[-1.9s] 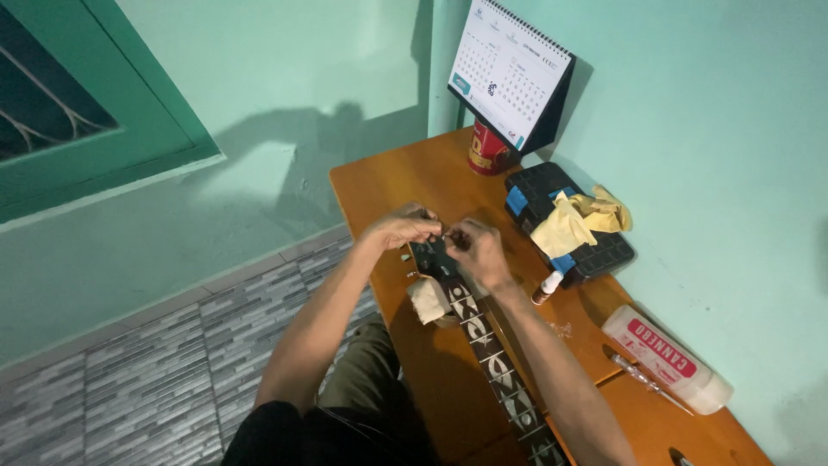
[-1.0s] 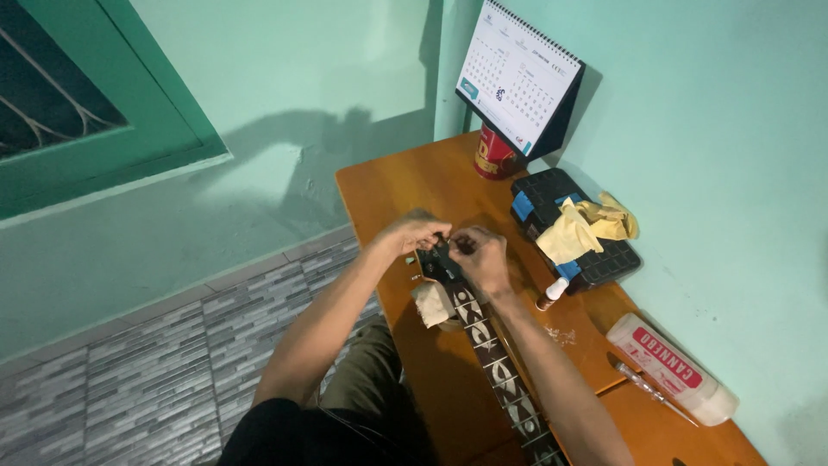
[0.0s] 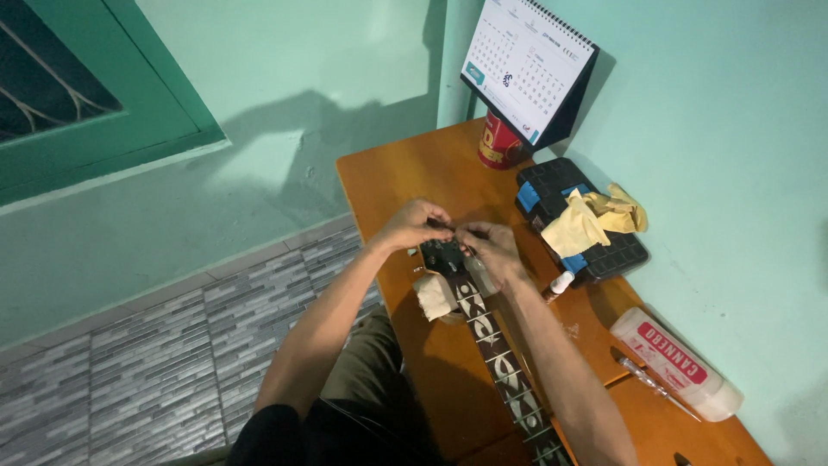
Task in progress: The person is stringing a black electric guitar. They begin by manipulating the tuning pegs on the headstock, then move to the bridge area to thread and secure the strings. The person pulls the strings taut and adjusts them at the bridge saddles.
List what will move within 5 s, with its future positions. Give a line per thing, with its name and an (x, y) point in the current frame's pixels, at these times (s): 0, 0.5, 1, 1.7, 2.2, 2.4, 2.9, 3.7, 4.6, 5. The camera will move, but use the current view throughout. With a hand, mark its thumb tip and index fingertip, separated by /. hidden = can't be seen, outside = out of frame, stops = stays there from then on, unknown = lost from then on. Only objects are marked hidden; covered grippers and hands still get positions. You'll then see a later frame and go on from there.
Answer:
left hand: (453, 237)/(452, 230) (458, 233)/(444, 238) (456, 235)/(448, 230) (450, 232)/(453, 222) (452, 230)/(455, 222) (450, 231)/(454, 221) (450, 229)/(456, 223) (456, 228)/(461, 216) (462, 239)/(469, 242) (450, 231)/(457, 227)
right hand: (456, 237)/(460, 233) (458, 246)/(459, 237) (454, 241)/(457, 231) (453, 240)/(455, 231) (460, 235)/(460, 235) (462, 233)/(463, 230) (454, 239)/(458, 238) (460, 232)/(460, 231) (457, 225)/(455, 226) (460, 207)/(462, 211)

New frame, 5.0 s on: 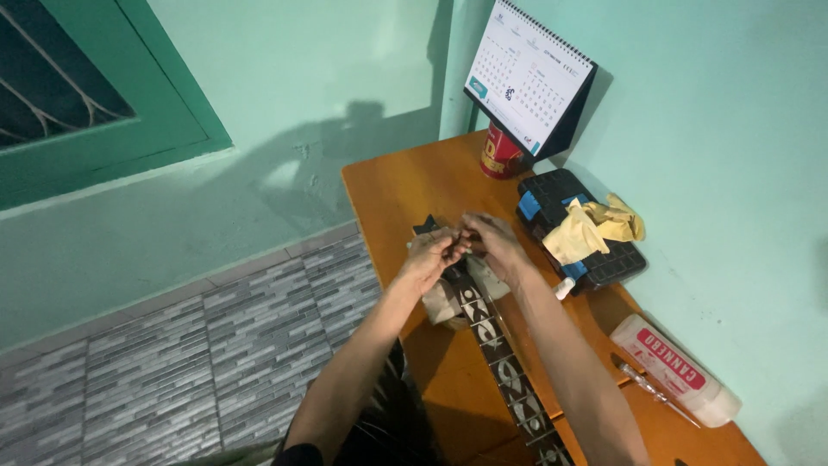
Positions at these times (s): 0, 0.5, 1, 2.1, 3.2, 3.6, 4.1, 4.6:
left hand: (453, 238)/(460, 234) (449, 219)/(451, 218) (433, 213)/(442, 206) (456, 231)/(449, 233) (463, 230)/(459, 228) (452, 211)/(453, 202) (465, 218)/(461, 210) (460, 213)/(460, 214)
right hand: (464, 214)/(465, 219) (457, 243)/(461, 239) (455, 239)/(457, 241) (460, 240)/(459, 237) (465, 235)/(465, 236) (469, 237)/(469, 233) (458, 238)/(459, 235) (456, 229)/(458, 226)

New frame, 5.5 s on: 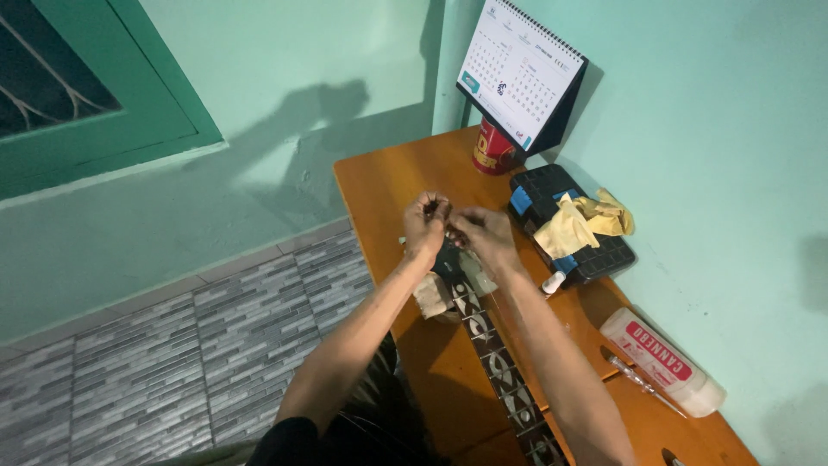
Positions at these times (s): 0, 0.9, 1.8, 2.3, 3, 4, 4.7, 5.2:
black electric guitar: (499, 365) (499, 365) (499, 365) (499, 365) (499, 365) (499, 365) outside outside
left hand: (443, 201)/(447, 204) (447, 194)/(449, 201) (446, 195)/(461, 205) (453, 240)/(457, 244) (461, 243)/(468, 247) (594, 456)/outside outside outside
right hand: (455, 216)/(453, 217) (459, 222)/(456, 224) (456, 222)/(456, 223) (437, 216)/(444, 217) (515, 272)/(517, 266) outside outside outside

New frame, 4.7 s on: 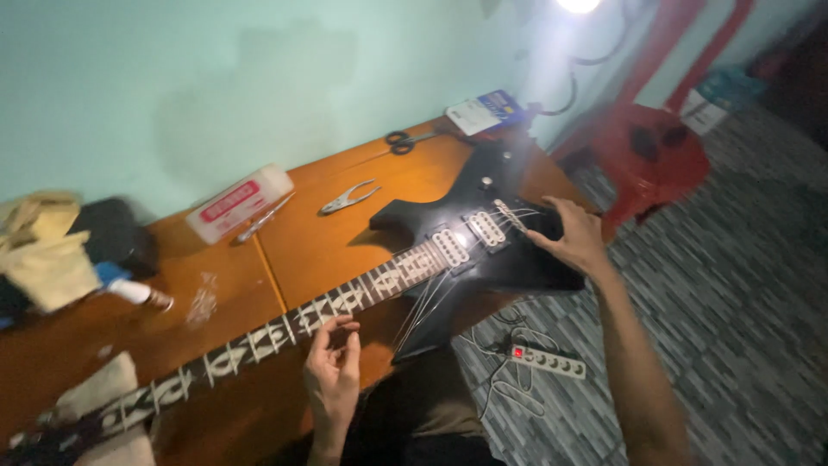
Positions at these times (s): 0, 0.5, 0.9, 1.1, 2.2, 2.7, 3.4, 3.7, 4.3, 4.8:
black electric guitar: (395, 276) (388, 261) (395, 268) (392, 264) (345, 280) (317, 308) (321, 314) (326, 314) (318, 311) (309, 308)
left hand: (353, 336)/(352, 320) (361, 332)/(346, 314) (364, 307)/(364, 298) (354, 304)/(357, 282) (267, 354)/(280, 338) (246, 382)/(251, 365) (249, 399)/(257, 384) (258, 410)/(257, 383) (243, 403)/(244, 383) (244, 395)/(212, 357)
right hand: (528, 233)/(543, 199) (515, 214)/(520, 184) (509, 212)/(523, 215) (502, 202)/(523, 216) (466, 219)/(492, 228) (435, 236)/(467, 254) (442, 236)/(462, 245) (446, 233)/(469, 247) (446, 240)/(463, 251) (434, 241)/(444, 242)

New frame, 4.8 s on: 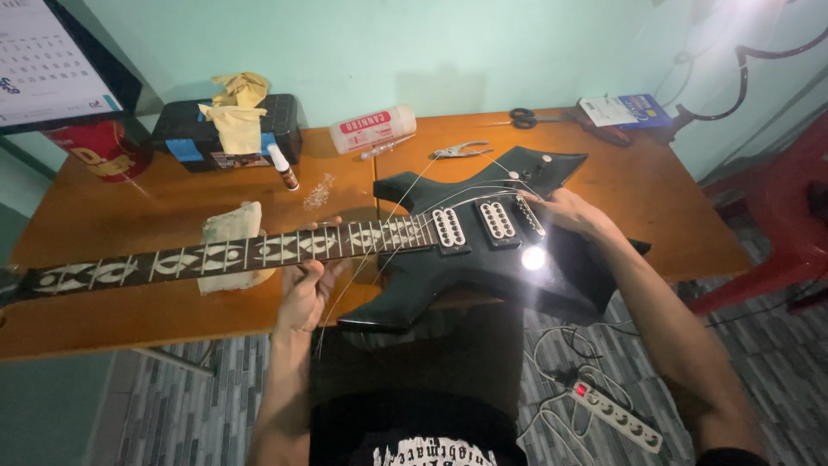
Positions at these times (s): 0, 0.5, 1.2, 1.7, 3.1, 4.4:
black electric guitar: (391, 234) (393, 223) (386, 220) (386, 220) (394, 217) (396, 218)
left hand: (323, 253)/(310, 221) (331, 237)/(312, 199) (331, 229)/(327, 222) (326, 234)/(319, 218) (351, 234)/(311, 195) (345, 237)/(303, 203)
right hand: (524, 198)/(534, 210) (519, 189)/(531, 203) (577, 218)/(573, 198) (575, 217)/(576, 213) (580, 213)/(579, 213) (560, 215)/(558, 213)

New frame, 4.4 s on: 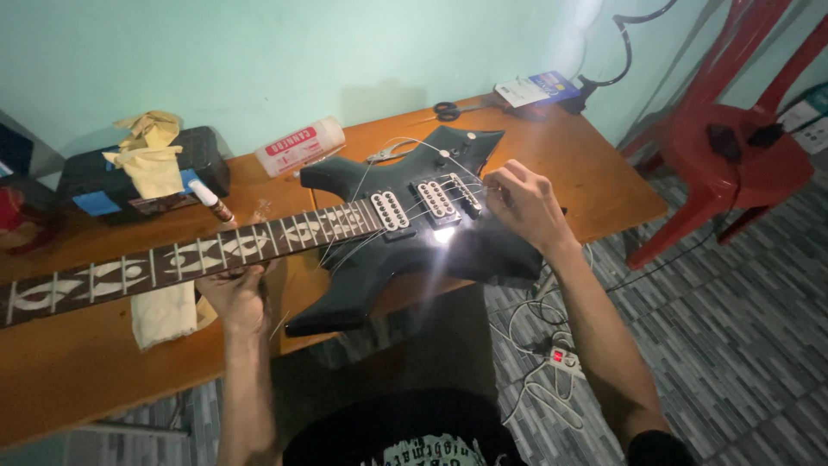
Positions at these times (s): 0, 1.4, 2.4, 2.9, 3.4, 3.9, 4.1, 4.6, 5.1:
metal guitar string: (489, 189) (513, 236) (506, 193) (524, 187) (498, 196) (519, 187) (501, 195) (530, 218) (546, 206)
right hand: (489, 192)/(487, 190) (519, 375)/(487, 395) (516, 184)/(514, 190) (549, 188)/(547, 183) (501, 200)/(498, 197) (534, 185)/(533, 187) (503, 201)/(496, 202) (536, 209)/(513, 192) (505, 194)/(489, 178)

